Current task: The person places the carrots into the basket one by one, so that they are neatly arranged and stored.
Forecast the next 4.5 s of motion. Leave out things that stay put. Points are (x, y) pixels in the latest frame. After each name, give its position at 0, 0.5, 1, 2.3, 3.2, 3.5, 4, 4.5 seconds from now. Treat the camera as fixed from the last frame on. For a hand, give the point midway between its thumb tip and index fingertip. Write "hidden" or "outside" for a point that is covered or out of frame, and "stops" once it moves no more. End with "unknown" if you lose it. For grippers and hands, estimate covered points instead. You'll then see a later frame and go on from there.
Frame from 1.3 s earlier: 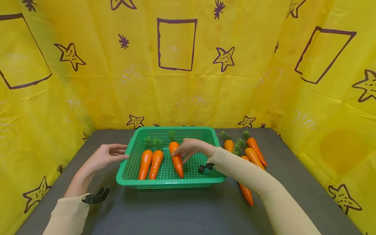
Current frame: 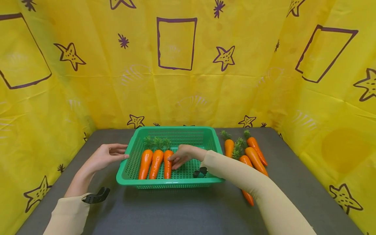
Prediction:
right hand: (168, 160) (169, 159) (174, 151) (223, 130) (253, 135) (257, 138) (258, 146) (256, 147)

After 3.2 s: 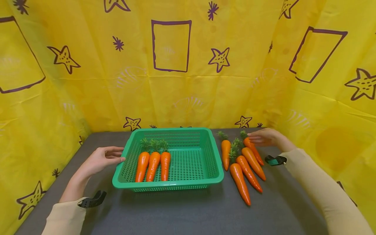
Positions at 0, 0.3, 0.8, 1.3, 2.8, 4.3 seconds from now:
orange toy carrot: (253, 149) (253, 149) (253, 149) (253, 150) (255, 149) (246, 142)
right hand: (249, 135) (253, 139) (254, 146) (252, 147) (256, 147) (244, 137)

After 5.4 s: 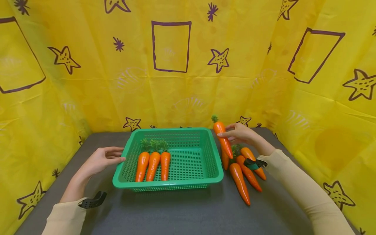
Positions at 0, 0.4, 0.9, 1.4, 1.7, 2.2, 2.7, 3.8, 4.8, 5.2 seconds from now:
orange toy carrot: (224, 138) (213, 139) (202, 142) (192, 145) (187, 150) (180, 156) (178, 160) (177, 162) stops
right hand: (220, 132) (210, 133) (199, 136) (187, 141) (181, 148) (175, 154) (174, 157) (174, 160) (172, 163) (173, 164)

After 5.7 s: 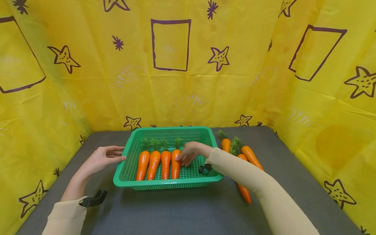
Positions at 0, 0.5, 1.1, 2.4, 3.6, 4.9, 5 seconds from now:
right hand: (175, 161) (179, 153) (198, 138) (244, 139) (250, 155) (252, 151) (252, 150)

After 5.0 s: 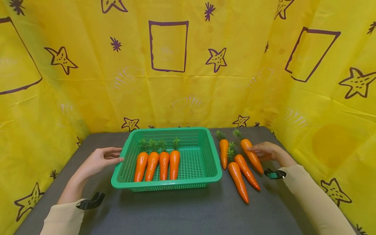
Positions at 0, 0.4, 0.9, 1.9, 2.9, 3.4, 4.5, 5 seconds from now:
light orange toy carrot: (251, 155) (250, 150) (241, 146) (217, 145) (192, 149) (186, 155) (186, 160) (185, 162)
right hand: (249, 150) (246, 145) (238, 140) (213, 137) (187, 146) (182, 151) (184, 152) (184, 156)

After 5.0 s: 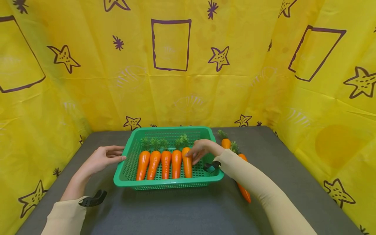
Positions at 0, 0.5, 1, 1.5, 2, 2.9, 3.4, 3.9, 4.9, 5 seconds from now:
orange toy carrot: (243, 157) (243, 157) (243, 157) (243, 157) (243, 157) (243, 157) (243, 157) (254, 171) (251, 171) (249, 171)
right hand: (186, 156) (188, 156) (188, 153) (192, 147) (204, 140) (236, 143) (245, 152) (244, 161) stops

